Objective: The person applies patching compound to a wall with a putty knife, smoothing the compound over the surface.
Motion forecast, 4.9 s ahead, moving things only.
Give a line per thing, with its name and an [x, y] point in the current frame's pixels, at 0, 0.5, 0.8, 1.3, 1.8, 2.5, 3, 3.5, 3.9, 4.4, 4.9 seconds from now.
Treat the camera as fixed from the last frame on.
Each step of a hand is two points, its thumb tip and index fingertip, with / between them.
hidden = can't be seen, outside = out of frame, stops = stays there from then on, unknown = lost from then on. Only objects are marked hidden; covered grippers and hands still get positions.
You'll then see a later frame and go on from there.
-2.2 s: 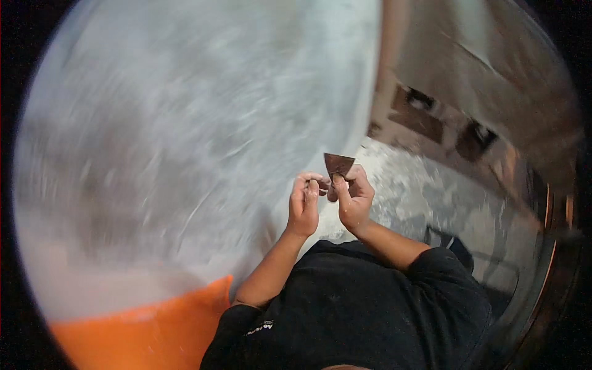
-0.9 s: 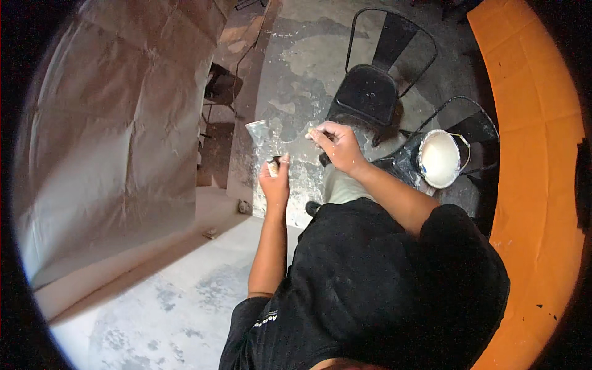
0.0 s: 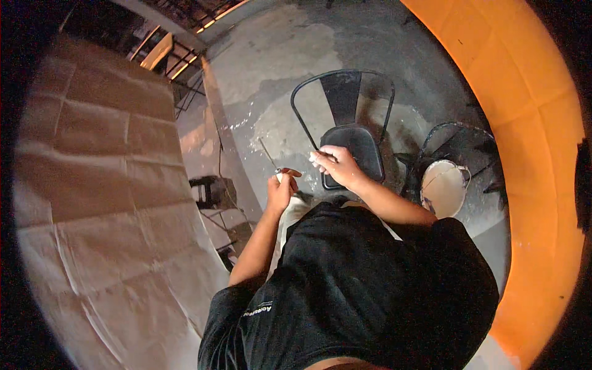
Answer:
putty knife with wooden handle: [274, 165] [284, 100] [283, 104] [280, 111] [237, 130] [224, 126] [264, 161] [373, 210] [421, 223] [501, 185] [453, 165]
black metal chair: [349, 139] [347, 133] [354, 144] [334, 144] [299, 143] [283, 141] [380, 141] stops
paint-splattered black metal chair: [451, 174] [451, 174] [451, 174] [451, 174] [451, 174] [451, 174] [451, 174] [451, 174] [451, 174] [447, 173] [462, 167]
white bucket of compound: [444, 189] [444, 189] [444, 189] [444, 189] [444, 189] [444, 189] [444, 189] [444, 189] [444, 189] [449, 195] [459, 186]
left hand: [287, 169]/[298, 175] [290, 110]/[289, 103] [311, 110]/[311, 111] [286, 119]/[285, 129] [245, 137]/[250, 150] [229, 129]/[231, 139] [270, 168]/[282, 172] [369, 218]/[372, 224] [413, 165]/[408, 185] [452, 141]/[441, 135] [454, 128]/[444, 136]
right hand: [312, 155]/[312, 161] [302, 115]/[305, 126] [302, 112]/[315, 110] [279, 122]/[283, 129] [270, 173]/[276, 175] [251, 187]/[259, 190] [284, 198]/[288, 195] [370, 225]/[364, 219] [409, 226]/[403, 225] [498, 190]/[491, 192] [447, 166]/[440, 164]

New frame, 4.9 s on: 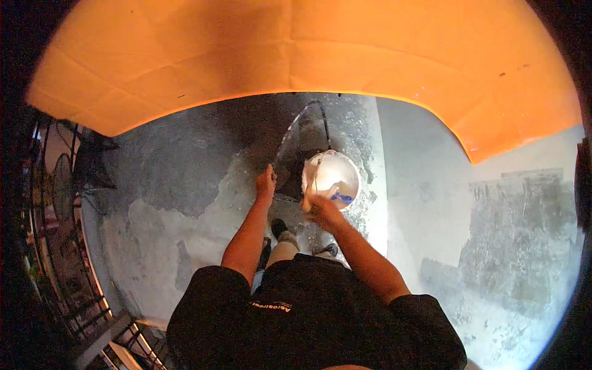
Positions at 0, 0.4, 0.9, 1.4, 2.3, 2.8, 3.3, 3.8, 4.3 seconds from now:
putty knife with wooden handle: [308, 190] [307, 206] [298, 200] [299, 211] [460, 236] [490, 233] [555, 188] [559, 183] [565, 180]
paint-splattered black metal chair: [310, 162] [301, 172] [273, 166] [250, 190] [362, 226] [362, 226] hidden hidden hidden
white bucket of compound: [331, 180] [328, 185] [305, 186] [277, 197] [366, 234] hidden hidden hidden hidden
left hand: [267, 163]/[273, 178] [262, 169]/[263, 190] [210, 177]/[218, 196] [194, 207]/[199, 220] [429, 216]/[424, 215] [470, 206]/[465, 207] [541, 170]/[542, 167] [553, 165]/[553, 162] [552, 165]/[552, 161]
right hand: [308, 201]/[304, 204] [307, 223]/[309, 221] [302, 218]/[296, 222] [296, 228]/[294, 224] [453, 242]/[460, 234] [483, 237]/[491, 230] [550, 188]/[561, 185] [551, 181]/[562, 181] [561, 179]/[568, 177]

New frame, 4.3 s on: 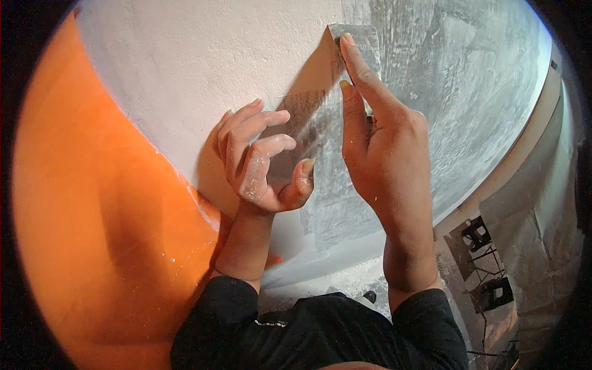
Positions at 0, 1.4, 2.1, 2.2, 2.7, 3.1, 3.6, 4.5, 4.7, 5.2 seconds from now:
putty knife with wooden handle: [360, 72] [368, 85] [369, 59] [369, 56] [407, 95] [375, 118] [366, 148] [330, 144] [318, 152] [314, 152]
left hand: [309, 156]/[290, 144] [288, 165]/[281, 162] [285, 173]/[282, 167] [282, 173]/[280, 166] [282, 173]/[278, 168] [276, 175]/[276, 172] [272, 174]/[271, 179] [280, 169]/[274, 174] [280, 168]/[275, 175] [287, 167]/[284, 169]
right hand: [355, 94]/[346, 49] [356, 89]/[351, 46] [362, 88]/[358, 44] [361, 78]/[358, 35] [390, 102]/[410, 87] [374, 105]/[367, 131] [372, 136]/[360, 152] [327, 147]/[318, 160] [313, 149]/[308, 162] [313, 138]/[304, 159]

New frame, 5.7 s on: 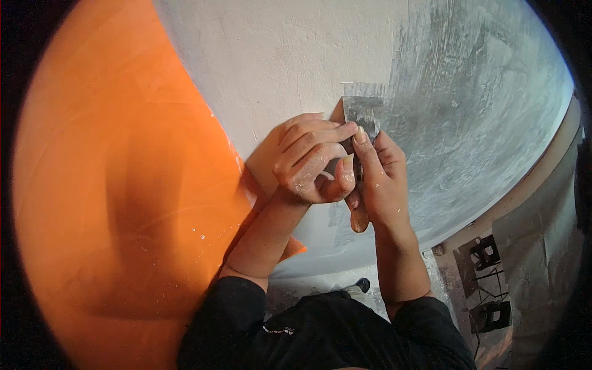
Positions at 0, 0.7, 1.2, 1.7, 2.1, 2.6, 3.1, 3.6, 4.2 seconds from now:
putty knife with wooden handle: [362, 143] [366, 140] [362, 138] [363, 141] [361, 157] [350, 149] [350, 145] [357, 148] [357, 146]
left hand: [347, 154]/[341, 154] [347, 151]/[341, 147] [346, 150]/[339, 146] [341, 159]/[337, 152] [345, 165]/[330, 152] [331, 142]/[321, 151] [344, 145]/[335, 126] [337, 147]/[336, 128] [338, 143]/[340, 123]
right hand: [362, 132]/[350, 147] [363, 126]/[351, 141] [361, 120]/[350, 137] [360, 133]/[347, 146] [362, 156]/[340, 158] [350, 146]/[327, 163] [350, 144]/[336, 169] [352, 147]/[337, 171] [351, 138]/[344, 172]

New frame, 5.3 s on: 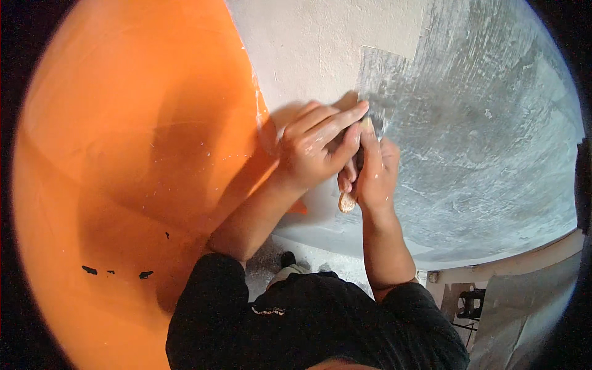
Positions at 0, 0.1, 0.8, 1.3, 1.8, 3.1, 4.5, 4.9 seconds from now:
putty knife with wooden handle: [364, 139] [364, 146] [351, 175] [351, 176] [348, 180] [347, 177] [352, 156] [359, 130]
left hand: [357, 126]/[361, 107] [350, 136]/[347, 123] [340, 162]/[351, 176] [339, 165]/[345, 184] [337, 169]/[344, 186] [337, 165]/[343, 176] [342, 140]/[350, 152] [347, 110]/[352, 138]
right hand: [369, 124]/[351, 153] [367, 137]/[347, 166] [351, 165]/[340, 188] [348, 169]/[338, 185] [345, 173]/[337, 188] [345, 169]/[334, 187] [350, 147]/[336, 170] [360, 115]/[339, 145]

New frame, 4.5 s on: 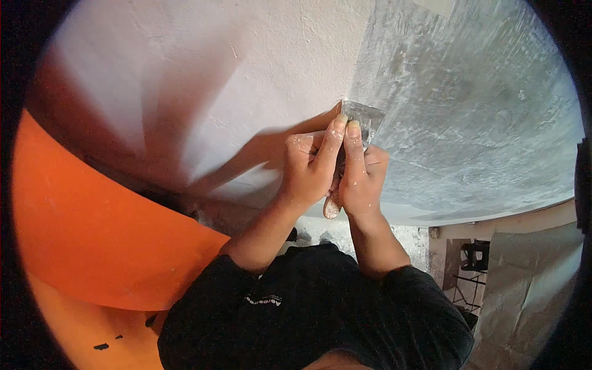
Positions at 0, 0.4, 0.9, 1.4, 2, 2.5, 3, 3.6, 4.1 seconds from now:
putty knife with wooden handle: [352, 141] [362, 112] [380, 70] [297, 189] [261, 183] [279, 194] [300, 188] [351, 153] [323, 169]
orange tarp: [106, 250] [106, 250] [106, 250] [106, 250] [106, 250] [69, 221] [111, 196] stops
left hand: [338, 123]/[348, 135] [344, 87]/[352, 122] [363, 24]/[366, 85] [238, 172]/[249, 171] [151, 207]/[146, 206] [118, 140]/[111, 137] [211, 167]/[217, 170] [329, 144]/[327, 145] [266, 189]/[261, 176]
right hand: [349, 130]/[334, 160] [363, 94]/[338, 135] [384, 36]/[353, 89] [287, 188]/[292, 208] [258, 194]/[259, 193] [270, 203]/[275, 203] [295, 193]/[295, 193] [353, 149]/[343, 152] [324, 173]/[317, 175]

